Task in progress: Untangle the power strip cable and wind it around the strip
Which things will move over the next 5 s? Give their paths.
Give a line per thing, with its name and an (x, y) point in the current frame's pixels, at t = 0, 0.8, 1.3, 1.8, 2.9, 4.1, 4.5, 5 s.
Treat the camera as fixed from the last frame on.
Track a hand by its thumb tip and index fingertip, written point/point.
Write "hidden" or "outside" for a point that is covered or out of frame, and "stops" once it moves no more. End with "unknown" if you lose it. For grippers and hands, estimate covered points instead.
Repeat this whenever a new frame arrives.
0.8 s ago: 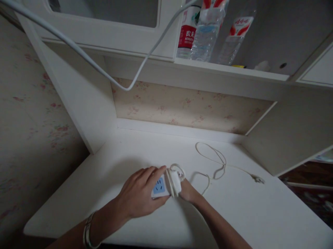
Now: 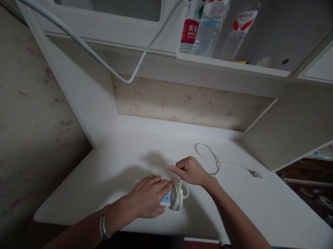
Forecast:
white power strip with cord: (166, 196) (158, 165) (157, 166) (174, 201) (161, 165) (173, 199) stops
left hand: (164, 206)/(173, 185) (156, 173)/(158, 159) (152, 171)/(158, 157) (165, 212)/(177, 192) (161, 172)/(162, 158) (173, 210)/(174, 189) (168, 211)/(174, 189) (171, 215)/(172, 187)
right hand: (170, 168)/(184, 177) (173, 174)/(173, 191) (169, 185)/(178, 188) (171, 162)/(187, 171) (171, 187)/(178, 190) (170, 155)/(174, 172) (169, 154)/(174, 171) (168, 150)/(172, 167)

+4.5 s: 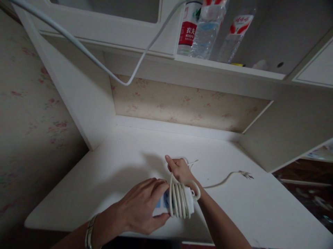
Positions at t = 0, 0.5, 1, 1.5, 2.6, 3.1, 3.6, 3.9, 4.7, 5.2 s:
white power strip with cord: (168, 201) (169, 201) (159, 175) (158, 169) (173, 192) (159, 163) (166, 181) (173, 203) (154, 165) (173, 205)
left hand: (165, 214)/(171, 192) (168, 219)/(169, 190) (162, 185)/(158, 166) (152, 180)/(156, 166) (161, 199)/(171, 181) (154, 171)/(155, 159) (159, 189)/(165, 177) (164, 213)/(172, 193) (148, 169)/(150, 164) (165, 211)/(170, 197)
right hand: (166, 156)/(171, 173) (166, 152)/(170, 169) (164, 178)/(168, 182) (167, 187)/(171, 190) unknown

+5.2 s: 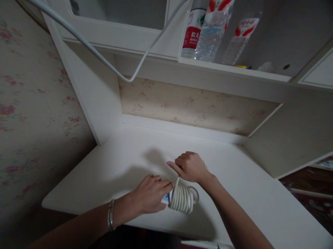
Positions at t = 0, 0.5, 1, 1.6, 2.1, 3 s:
white power strip with cord: (172, 198) (170, 177) (165, 171) (177, 202) (182, 212) (180, 180)
left hand: (164, 204)/(170, 191) (164, 186)/(167, 173) (158, 179)/(162, 173) (165, 207)/(174, 197) (168, 218)/(179, 200) (177, 192)/(177, 172)

